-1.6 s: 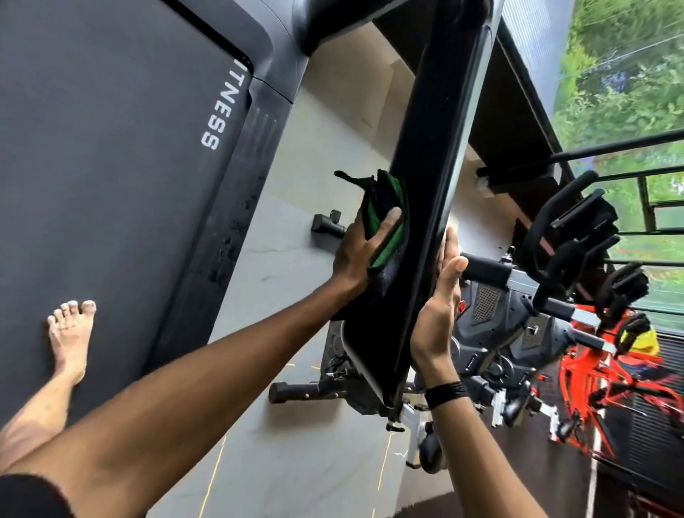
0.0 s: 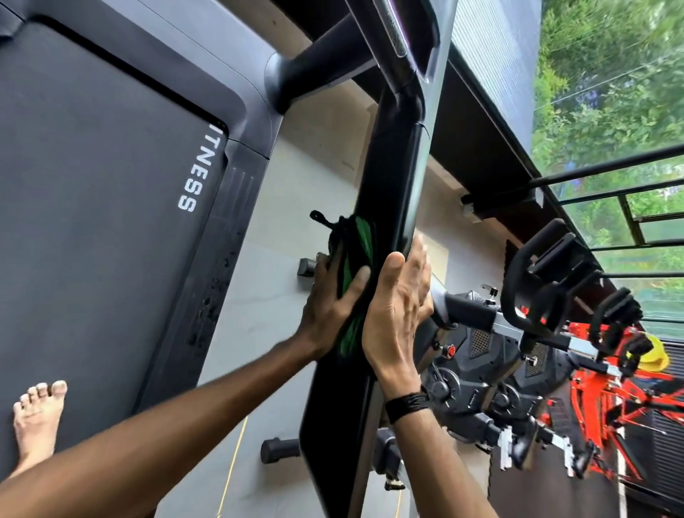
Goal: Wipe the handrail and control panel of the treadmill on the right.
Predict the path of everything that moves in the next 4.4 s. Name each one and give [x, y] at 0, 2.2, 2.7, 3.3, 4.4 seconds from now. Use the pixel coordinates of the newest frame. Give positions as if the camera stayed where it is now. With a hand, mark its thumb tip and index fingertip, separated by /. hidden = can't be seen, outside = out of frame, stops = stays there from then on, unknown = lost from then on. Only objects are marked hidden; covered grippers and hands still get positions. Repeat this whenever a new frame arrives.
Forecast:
dark gray and green cleaning cloth: [353, 267] [370, 334] [388, 237] [418, 137] [399, 65]
left hand: [367, 266]/[357, 241] [375, 243]/[382, 210] [383, 141]/[389, 87] outside outside
right hand: [398, 261]/[417, 234] [346, 305]/[426, 286] [373, 199]/[438, 194] [434, 91]/[453, 83] [342, 27]/outside

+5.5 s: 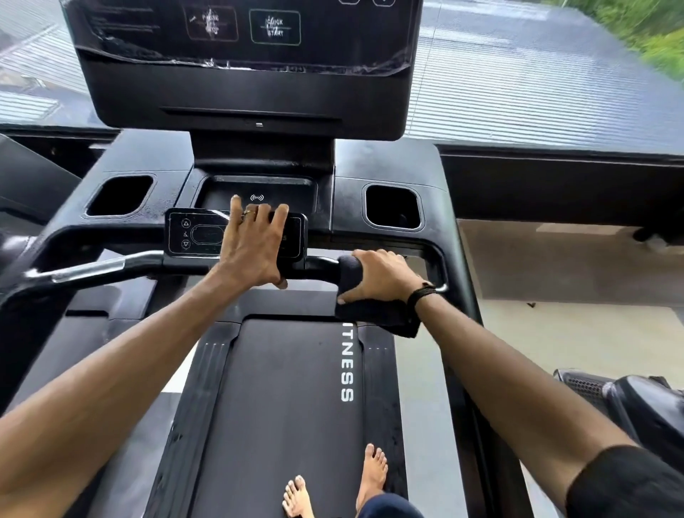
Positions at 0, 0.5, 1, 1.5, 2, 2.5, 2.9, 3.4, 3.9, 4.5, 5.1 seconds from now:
dark gray and green cleaning cloth: [376, 296] [419, 306] [378, 286] [339, 283] [358, 280] [375, 298] [413, 303] [425, 299] [393, 259] [331, 186] [321, 186]
left hand: [290, 293]/[280, 210] [289, 293]/[280, 210] [289, 292]/[281, 210] [287, 290]/[280, 210] [290, 291]/[281, 210] [291, 292]/[281, 211] [290, 292]/[280, 210] [292, 292]/[282, 211] [297, 287]/[282, 210] [260, 169]/[259, 180] [268, 180]/[249, 208]
right hand: [344, 300]/[358, 273] [385, 313]/[394, 281] [338, 286]/[352, 265] [301, 290]/[320, 266] [321, 292]/[338, 267] [339, 300]/[358, 274] [383, 308]/[398, 282] [418, 322]/[409, 272] [389, 246]/[390, 223] [290, 180]/[331, 159] [284, 186]/[318, 153]

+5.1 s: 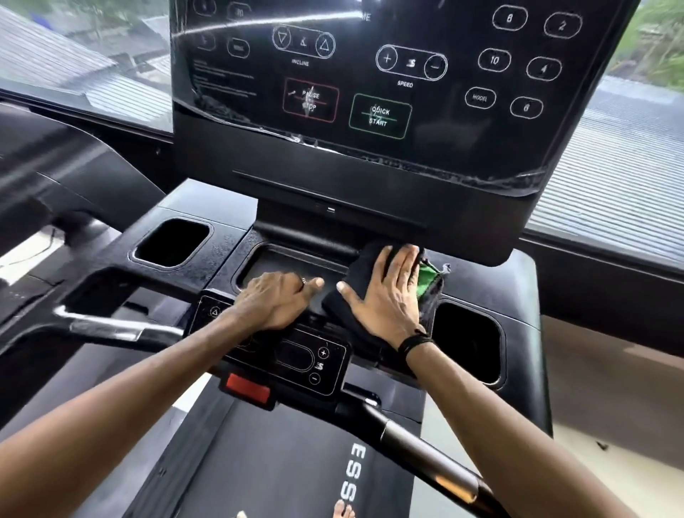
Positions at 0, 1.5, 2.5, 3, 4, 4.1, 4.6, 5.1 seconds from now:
dark gray and green cleaning cloth: [383, 290] [262, 247] [343, 277] [256, 270] [244, 268] [282, 277] [313, 268] [310, 290]
left hand: [322, 277]/[292, 300] [198, 229]/[189, 213] [219, 240]/[216, 220] [198, 229]/[199, 214] [196, 230]/[201, 218] [207, 236]/[210, 224] [214, 237]/[216, 225] [213, 241]/[215, 225]
right hand: [339, 282]/[389, 249] [227, 261]/[236, 221] [299, 286]/[324, 248] [260, 301]/[227, 268] [246, 295]/[227, 276] [292, 306]/[276, 277] [291, 284]/[290, 250] [318, 263]/[306, 284]

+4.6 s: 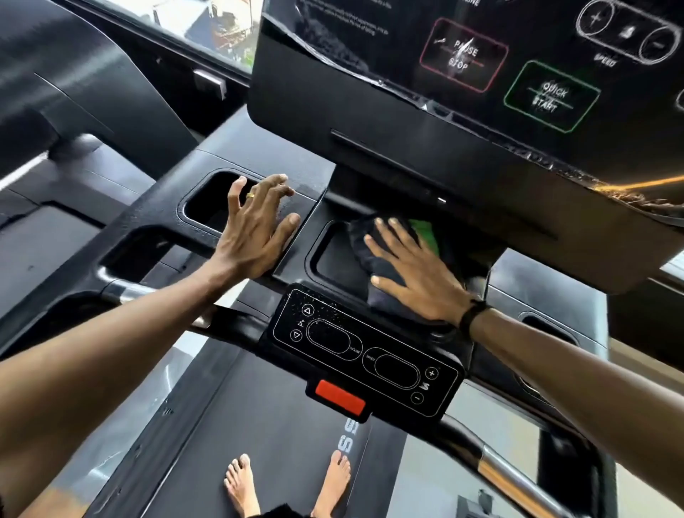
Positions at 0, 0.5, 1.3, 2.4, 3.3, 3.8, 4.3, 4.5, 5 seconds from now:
dark gray and green cleaning cloth: [398, 262] [428, 305] [334, 337] [310, 315] [286, 328] [253, 317] [238, 317] [241, 315] [186, 304]
left hand: [294, 212]/[288, 193] [292, 216]/[287, 193] [296, 221]/[292, 192] [250, 243]/[248, 219] [168, 266]/[173, 244] [83, 310]/[46, 271] [79, 354]/[26, 263] [89, 339]/[33, 260] [75, 336]/[39, 252]
right hand: [373, 277]/[369, 234] [442, 275]/[424, 297] [283, 329]/[336, 279] [269, 298]/[308, 273] [211, 351]/[249, 297] [243, 334]/[238, 317] [215, 331]/[218, 305] [200, 332]/[216, 299] [144, 312]/[168, 291]

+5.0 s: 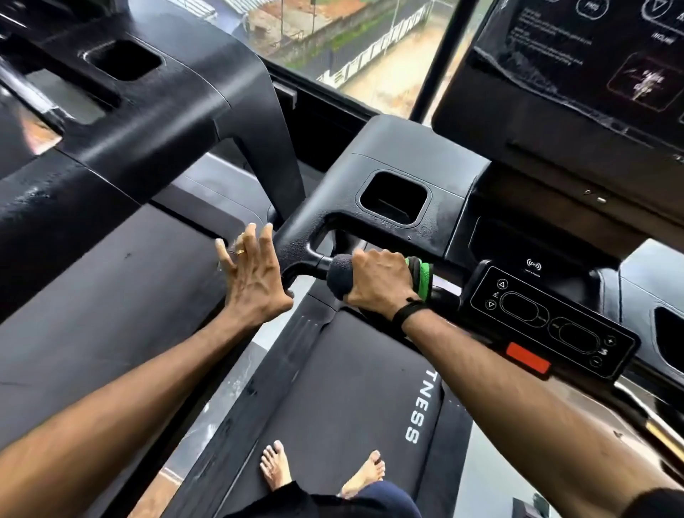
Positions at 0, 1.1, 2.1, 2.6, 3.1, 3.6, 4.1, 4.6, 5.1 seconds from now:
dark gray and green cleaning cloth: [376, 279] [379, 285] [396, 293] [349, 277] [442, 240] [437, 192] [414, 153] [359, 162] [378, 162]
left hand: [284, 301]/[267, 230] [300, 283]/[283, 237] [319, 278]/[296, 236] [314, 280]/[295, 245] [336, 222]/[320, 198] [354, 185]/[337, 165] [353, 180]/[334, 158] [345, 179]/[321, 159] [339, 169]/[317, 159]
right hand: [342, 283]/[359, 267] [364, 293]/[365, 269] [354, 296]/[378, 271] [332, 287]/[328, 256] [404, 221]/[445, 205] [411, 169]/[444, 159] [395, 127]/[424, 124] [322, 159]/[335, 155] [355, 149]/[363, 137]

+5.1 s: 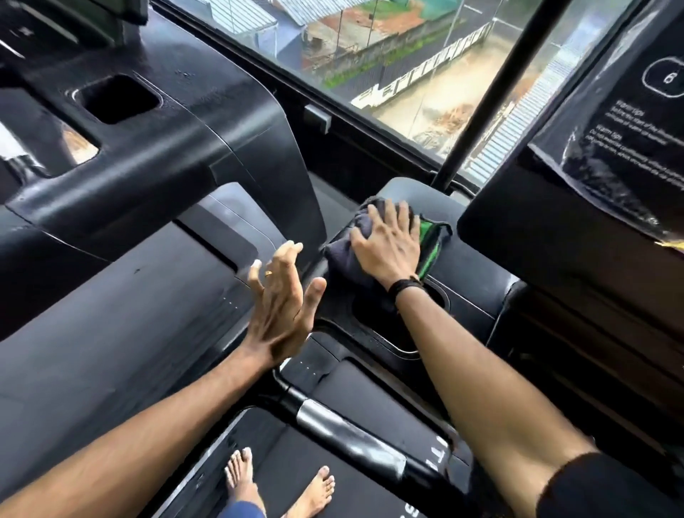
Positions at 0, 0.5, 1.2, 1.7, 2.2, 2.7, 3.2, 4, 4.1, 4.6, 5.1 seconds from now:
dark gray and green cleaning cloth: [385, 244] [350, 239] [377, 346] [437, 365] [424, 355] [444, 289] [385, 237] [356, 227] [337, 240] [293, 283] [255, 329]
left hand: [319, 275]/[300, 247] [260, 253]/[261, 239] [301, 260]/[300, 241] [319, 274]/[314, 246] [316, 277]/[314, 249] [314, 274]/[312, 247] [306, 268]/[305, 242] [287, 256]/[279, 229] [268, 247]/[264, 226] [231, 256]/[235, 245] [153, 325]/[191, 352]
right hand: [357, 227]/[371, 208] [310, 237]/[333, 239] [353, 354]/[386, 313] [416, 338]/[467, 312] [402, 328]/[449, 304] [430, 257]/[464, 249] [355, 227]/[374, 200] [331, 219]/[342, 225] [301, 235]/[323, 240] [229, 305]/[255, 307] [206, 332]/[234, 326]

